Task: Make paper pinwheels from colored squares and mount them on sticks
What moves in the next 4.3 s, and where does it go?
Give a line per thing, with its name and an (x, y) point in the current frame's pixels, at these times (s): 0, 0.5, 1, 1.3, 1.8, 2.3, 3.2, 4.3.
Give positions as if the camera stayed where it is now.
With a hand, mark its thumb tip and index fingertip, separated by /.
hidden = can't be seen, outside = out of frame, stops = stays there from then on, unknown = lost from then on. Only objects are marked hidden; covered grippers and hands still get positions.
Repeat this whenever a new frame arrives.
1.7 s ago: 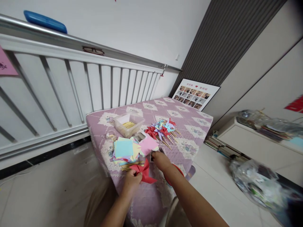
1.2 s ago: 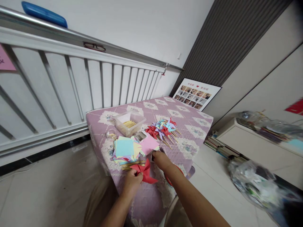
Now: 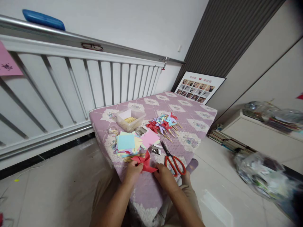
red paper pinwheel: (144, 163) (143, 166) (140, 166) (140, 166) (147, 172) (155, 179) (162, 181) (166, 183)
metal thumbtack: hidden hidden hidden hidden hidden (165, 184) (165, 188) (169, 191)
right hand: (156, 170)/(154, 171) (155, 172)/(153, 172) (158, 173)/(154, 172) (157, 174)/(154, 174) (167, 173)/(167, 178) (166, 184)/(166, 188) (168, 191)/(165, 194) (172, 191)/(170, 198)

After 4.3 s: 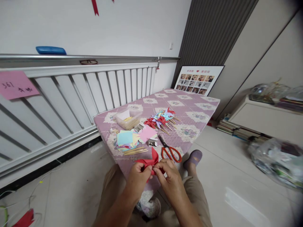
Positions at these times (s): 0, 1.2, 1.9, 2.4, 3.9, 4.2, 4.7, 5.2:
red paper pinwheel: (151, 162) (149, 161) (149, 161) (150, 162) (152, 165) (153, 165) (154, 168) (155, 168)
left hand: (151, 166)/(152, 168) (149, 164)/(151, 165) (149, 166)/(151, 166) (149, 165)/(151, 166) (150, 169)/(155, 170) (149, 169)/(154, 169) (149, 171)/(152, 172) (149, 172)/(151, 174)
right hand: (155, 167)/(154, 172) (151, 165)/(151, 169) (151, 165)/(151, 169) (154, 164)/(153, 169) (154, 169)/(158, 173) (153, 169)/(158, 164) (152, 170)/(152, 169) (153, 172)/(153, 170)

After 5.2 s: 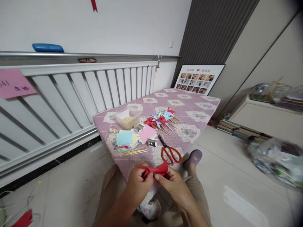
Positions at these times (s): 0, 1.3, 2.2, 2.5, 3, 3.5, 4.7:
red paper pinwheel: (155, 170) (159, 174) (149, 169) (147, 166) (138, 156) hidden (133, 153)
left hand: (149, 174)/(152, 176) (152, 177)/(155, 176) (147, 171)/(148, 169) (146, 169)/(147, 168) (137, 153)/(136, 154) unknown
right hand: (154, 174)/(153, 172) (159, 176)/(157, 176) (147, 169)/(147, 171) (145, 166)/(145, 169) (151, 158)/(151, 159) (150, 151)/(148, 153) (149, 155)/(147, 157)

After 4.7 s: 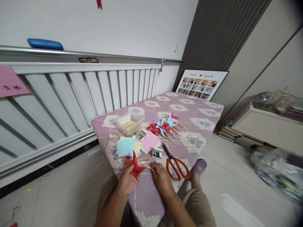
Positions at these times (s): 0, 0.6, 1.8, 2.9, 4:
red paper pinwheel: (135, 166) (133, 164) (148, 179) hidden (153, 217)
wooden stick: (147, 166) (156, 175) (169, 195) outside (161, 219)
left hand: (134, 165)/(132, 163) (133, 164)/(133, 161) (149, 178)/(146, 178) unknown
right hand: (153, 168)/(151, 170) (165, 184)/(164, 187) (172, 198)/(171, 197) (180, 208)/(174, 205) (162, 225)/outside

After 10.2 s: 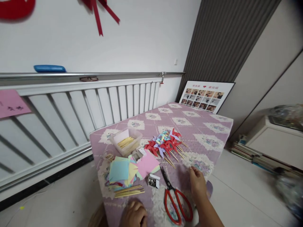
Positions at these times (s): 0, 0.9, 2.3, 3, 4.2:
light blue paper square: (119, 170) (119, 170) (119, 165) hidden (142, 212)
left hand: (141, 222)/(147, 220) (117, 179)/(119, 172) (114, 168)/(116, 170) unknown
right hand: (191, 168)/(190, 167) (146, 214)/(144, 210) (146, 214)/(144, 211) (144, 214)/(143, 211) (147, 215)/(145, 215)

